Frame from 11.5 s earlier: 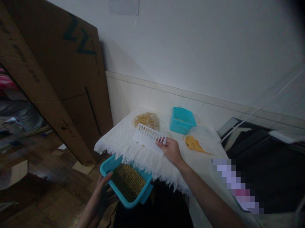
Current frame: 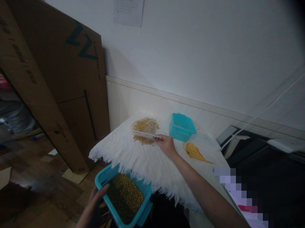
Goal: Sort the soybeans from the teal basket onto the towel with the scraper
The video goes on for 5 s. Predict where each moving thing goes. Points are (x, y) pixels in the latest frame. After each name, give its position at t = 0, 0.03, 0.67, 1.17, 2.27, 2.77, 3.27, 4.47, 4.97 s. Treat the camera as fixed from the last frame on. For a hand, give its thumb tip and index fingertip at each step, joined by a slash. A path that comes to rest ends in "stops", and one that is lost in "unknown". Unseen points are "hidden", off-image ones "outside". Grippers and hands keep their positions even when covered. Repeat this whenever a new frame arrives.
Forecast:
white slotted plastic scraper: (147, 135) (147, 135) (148, 139) (149, 139) (144, 143) (144, 144) (173, 149) (176, 157) (176, 156)
right hand: (154, 138)/(152, 137) (154, 138)/(152, 137) (155, 142)/(153, 140) (156, 142)/(154, 140) (151, 145)/(145, 144) (152, 147)/(147, 146) (179, 151)/(177, 152) (183, 164)/(181, 164) (182, 160)/(181, 160)

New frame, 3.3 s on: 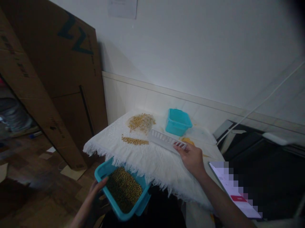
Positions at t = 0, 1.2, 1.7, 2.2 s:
white slotted plastic scraper: (167, 142) (170, 150) (170, 148) (168, 155)
right hand: (173, 144)/(172, 145) (177, 156)/(175, 156) (175, 152)/(174, 152) (172, 157)/(171, 159)

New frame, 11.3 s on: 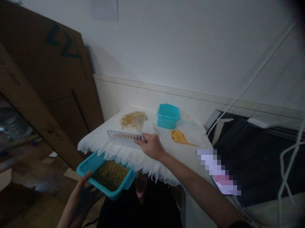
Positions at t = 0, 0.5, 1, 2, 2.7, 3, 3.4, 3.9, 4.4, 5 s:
teal basket with beans: hidden (110, 176) (106, 175) (105, 175) (103, 175) (104, 175) (104, 175) (102, 174) (101, 174) (100, 175)
white slotted plastic scraper: (125, 138) (135, 132) (133, 134) (130, 139) (129, 136) (128, 136) (128, 136) (125, 137) (122, 143) (123, 131)
right hand: (135, 141)/(137, 144) (140, 135)/(140, 137) (140, 137)/(142, 141) (138, 141)/(142, 145) (137, 139)/(139, 144) (136, 139)/(138, 143) (135, 140)/(137, 144) (133, 140)/(136, 145) (130, 146)/(129, 149) (128, 133)/(128, 138)

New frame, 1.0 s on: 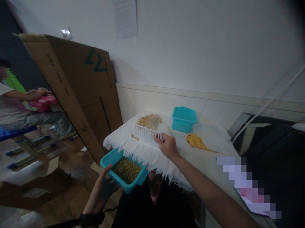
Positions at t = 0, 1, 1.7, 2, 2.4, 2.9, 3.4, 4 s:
white slotted plastic scraper: (148, 135) (145, 138) (144, 136) (144, 136) (144, 136) (141, 137) (138, 142) (139, 131)
left hand: (114, 165)/(117, 165) (111, 166)/(116, 166) (110, 165)/(111, 164) (110, 166)/(111, 165) (111, 166)/(112, 164) (110, 165)/(110, 163) (109, 164)/(110, 162) (107, 164)/(109, 162)
right hand: (155, 138)/(156, 142) (153, 141)/(156, 145) (151, 139)/(153, 144) (150, 140)/(152, 144) (150, 140)/(152, 144) (148, 140)/(151, 145) (145, 145)/(144, 148) (143, 134)/(144, 138)

